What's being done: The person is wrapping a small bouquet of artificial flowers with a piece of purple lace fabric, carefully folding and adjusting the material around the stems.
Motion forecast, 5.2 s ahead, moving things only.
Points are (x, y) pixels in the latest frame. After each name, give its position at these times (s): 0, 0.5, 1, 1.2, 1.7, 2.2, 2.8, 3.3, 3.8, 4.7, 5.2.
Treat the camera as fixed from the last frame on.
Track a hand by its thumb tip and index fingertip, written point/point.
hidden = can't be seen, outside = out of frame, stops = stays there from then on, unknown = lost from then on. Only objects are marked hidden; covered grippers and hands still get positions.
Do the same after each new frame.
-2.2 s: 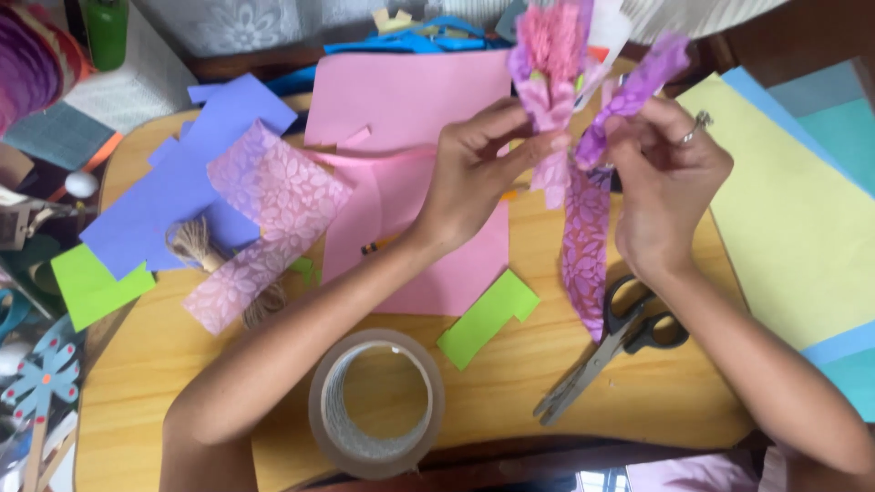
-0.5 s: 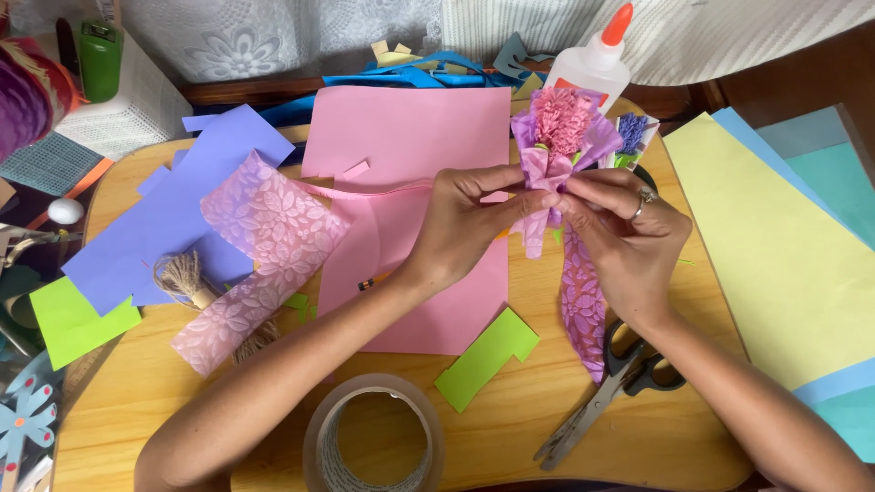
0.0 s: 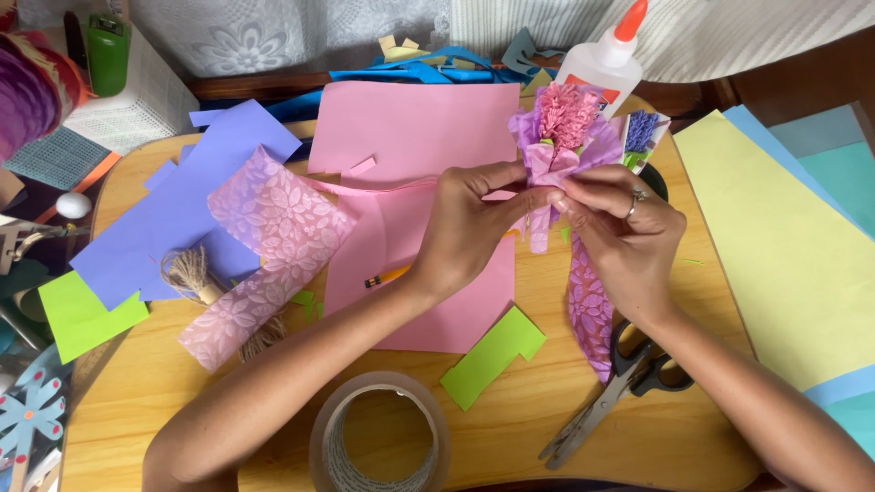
pink flower bouquet in pink and purple wrap: (555, 153) (563, 162) (564, 168) (561, 169) (556, 168) (548, 156) (547, 153) (568, 166) (550, 153) (552, 160) (557, 164)
gathered piece of purple lace fabric: (602, 144) (602, 138) (599, 145) (600, 143) (591, 143) (585, 143) (586, 143) (606, 143) (581, 153) (593, 144) (594, 138)
left hand: (564, 192)/(559, 166) (556, 197)/(559, 171) (567, 206)/(571, 180) (570, 206)/(569, 175) (561, 195)/(561, 165) (566, 196)/(562, 164) (563, 196)/(561, 171) (577, 207)/(574, 167) (559, 194)/(555, 162) (551, 201)/(560, 179) (550, 200)/(559, 169)
right hand: (554, 196)/(562, 183) (589, 190)/(594, 150) (602, 179)/(594, 152) (592, 184)/(582, 158) (562, 192)/(567, 177) (568, 187)/(569, 174) (558, 185)/(565, 173) (568, 186)/(561, 179) (572, 178)/(571, 165) (564, 193)/(569, 175) (566, 201)/(577, 169)

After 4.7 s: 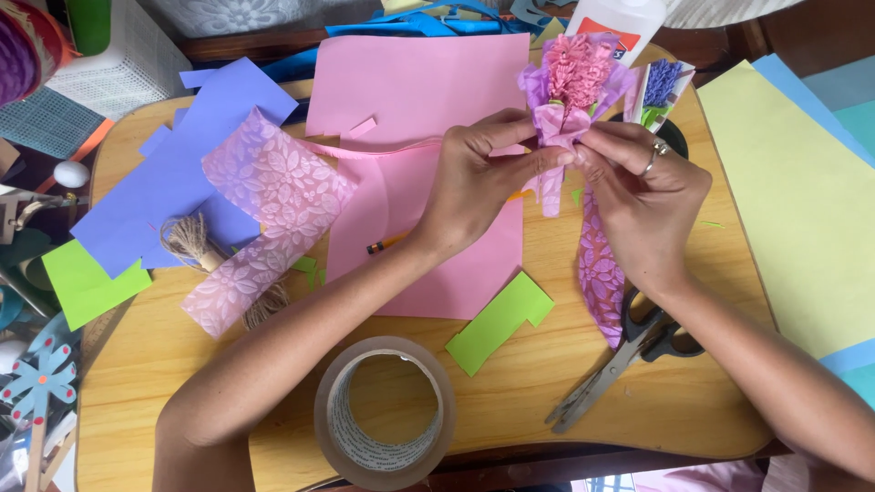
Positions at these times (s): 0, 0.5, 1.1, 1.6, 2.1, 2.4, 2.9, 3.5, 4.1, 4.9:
pink flower bouquet in pink and purple wrap: (565, 112) (570, 117) (558, 110) (544, 107) (554, 114) (565, 116) (562, 195) (548, 153) (530, 135) (578, 226)
gathered piece of purple lace fabric: (611, 93) (612, 85) (601, 83) (580, 82) (592, 86) (601, 74) (605, 261) (586, 219) (566, 181) (619, 258)
left hand: (564, 156)/(573, 132) (563, 156)/(573, 121) (558, 154)/(568, 126) (551, 146)/(556, 132) (552, 149)/(553, 127) (552, 136)/(558, 120) (582, 193)/(602, 177) (546, 166)/(573, 125) (550, 146)/(561, 108) (555, 271)/(626, 247)
right hand: (578, 150)/(583, 129) (580, 158)/(593, 121) (582, 156)/(587, 118) (556, 162)/(569, 127) (562, 163)/(565, 135) (560, 170)/(578, 125) (614, 274)/(603, 215) (606, 190)/(570, 215) (551, 233)/(539, 238) (610, 217)/(601, 196)

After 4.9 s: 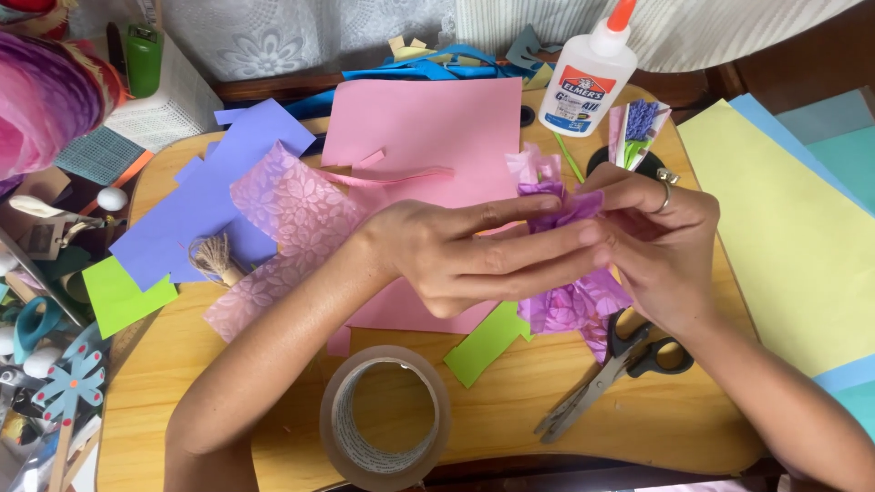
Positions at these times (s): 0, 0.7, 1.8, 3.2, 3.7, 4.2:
pink flower bouquet in pink and purple wrap: (555, 239) (557, 246) (553, 128) (556, 150) (548, 142) (552, 144)
gathered piece of purple lace fabric: (591, 267) (595, 282) (589, 98) (596, 121) (585, 117) (590, 122)
left hand: (533, 275)/(593, 255) (545, 260)/(581, 239) (552, 176)/(551, 139) (553, 187)/(565, 162) (555, 179)/(566, 155) (560, 181)/(563, 157)
right hand: (584, 232)/(578, 215) (576, 219)/(572, 208) (584, 194)/(577, 154) (576, 195)/(578, 140) (575, 182)/(567, 147) (561, 179)/(565, 164)

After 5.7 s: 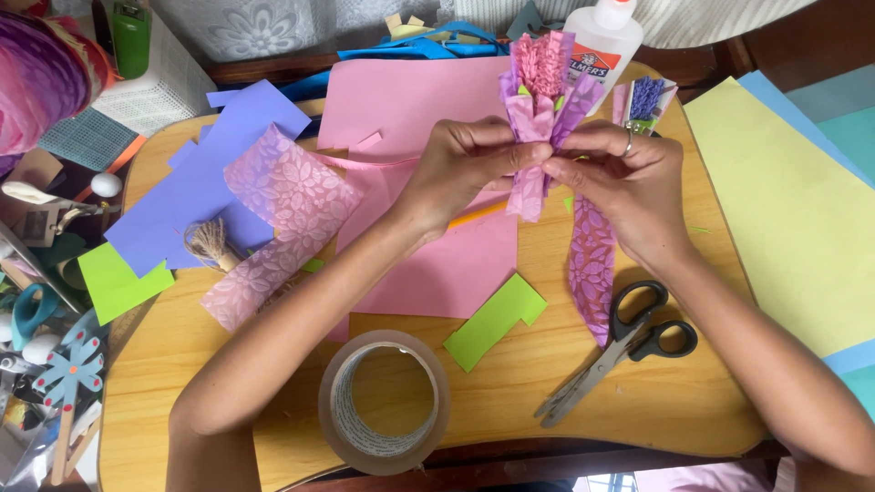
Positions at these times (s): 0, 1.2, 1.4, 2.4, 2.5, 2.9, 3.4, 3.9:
pink flower bouquet in pink and purple wrap: (533, 116) (526, 95) (549, 122) (558, 118) (546, 109) (549, 128) (554, 120) (550, 117)
gathered piece of purple lace fabric: (574, 112) (554, 118) (582, 111) (595, 96) (604, 96) (601, 112) (594, 95) (592, 96)
left hand: (551, 149)/(553, 133) (538, 137)/(542, 111) (548, 162)/(555, 129) (541, 143)/(543, 122) (554, 151)/(544, 144) (560, 168)/(565, 140) (557, 161)/(556, 128) (553, 160)/(555, 151)
right hand: (549, 167)/(557, 144) (548, 172)/(553, 148) (555, 161)/(568, 141) (586, 141)/(596, 120) (592, 132)/(609, 122) (569, 162)/(587, 157) (562, 164)/(573, 138) (559, 166)/(560, 141)

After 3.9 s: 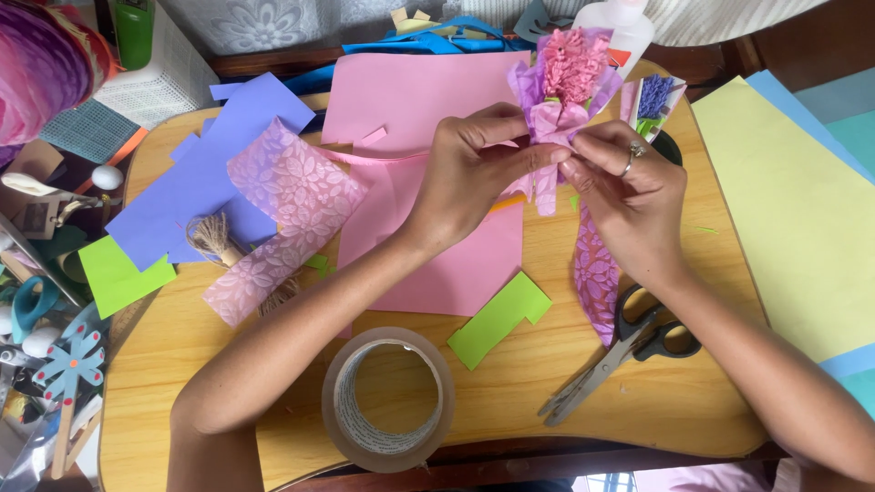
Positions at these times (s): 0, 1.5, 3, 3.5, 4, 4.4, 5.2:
left hand: (562, 157)/(564, 148) (573, 167)/(573, 143) (573, 149)/(560, 79) (573, 149)/(562, 78) (560, 148)/(567, 106) (555, 151)/(567, 113) (563, 156)/(570, 116)
right hand: (567, 163)/(568, 138) (562, 158)/(559, 146) (574, 160)/(589, 109) (577, 162)/(578, 116) (580, 173)/(575, 129) (572, 183)/(556, 146) (558, 176)/(568, 145)

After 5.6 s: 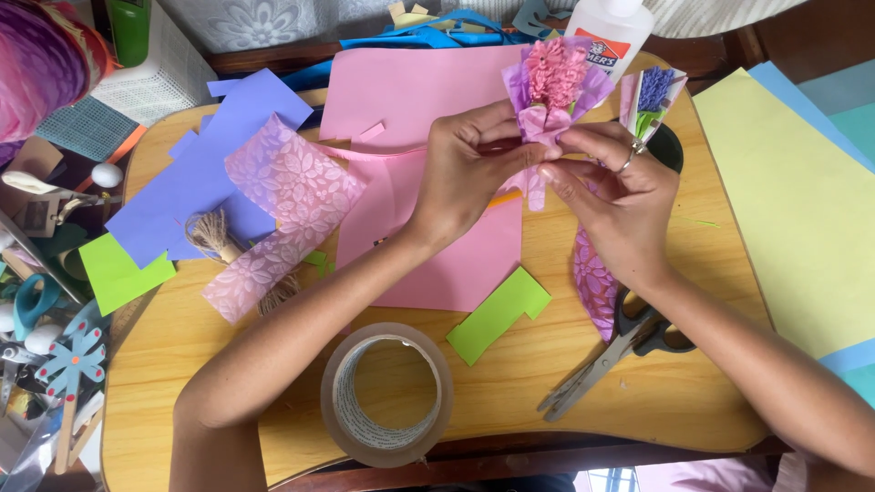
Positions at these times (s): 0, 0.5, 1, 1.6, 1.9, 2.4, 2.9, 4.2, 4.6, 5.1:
pink flower bouquet in pink and purple wrap: (547, 116) (551, 116) (550, 112) (542, 106) (549, 112) (560, 126) (567, 134) (593, 142) (593, 111) (586, 113)
gathered piece of purple lace fabric: (591, 93) (591, 92) (590, 93) (583, 98) (592, 112) (731, 130) (681, 157) (696, 133) (711, 122) (666, 149)
left hand: (555, 148)/(561, 116) (567, 151)/(558, 116) (564, 152)/(561, 119) (562, 144)/(563, 113) (551, 149)/(564, 122) (540, 160)/(564, 155) (548, 159)/(584, 155) (586, 182)/(595, 193) (563, 149)/(579, 127) (585, 166)/(582, 149)
right hand: (549, 173)/(560, 138) (562, 160)/(568, 137) (562, 156)/(562, 133) (551, 159)/(564, 128) (579, 139)/(583, 123) (650, 162)/(673, 155) (595, 154)/(602, 128) (604, 145)/(620, 144) (608, 126)/(636, 114) (608, 150)/(621, 126)

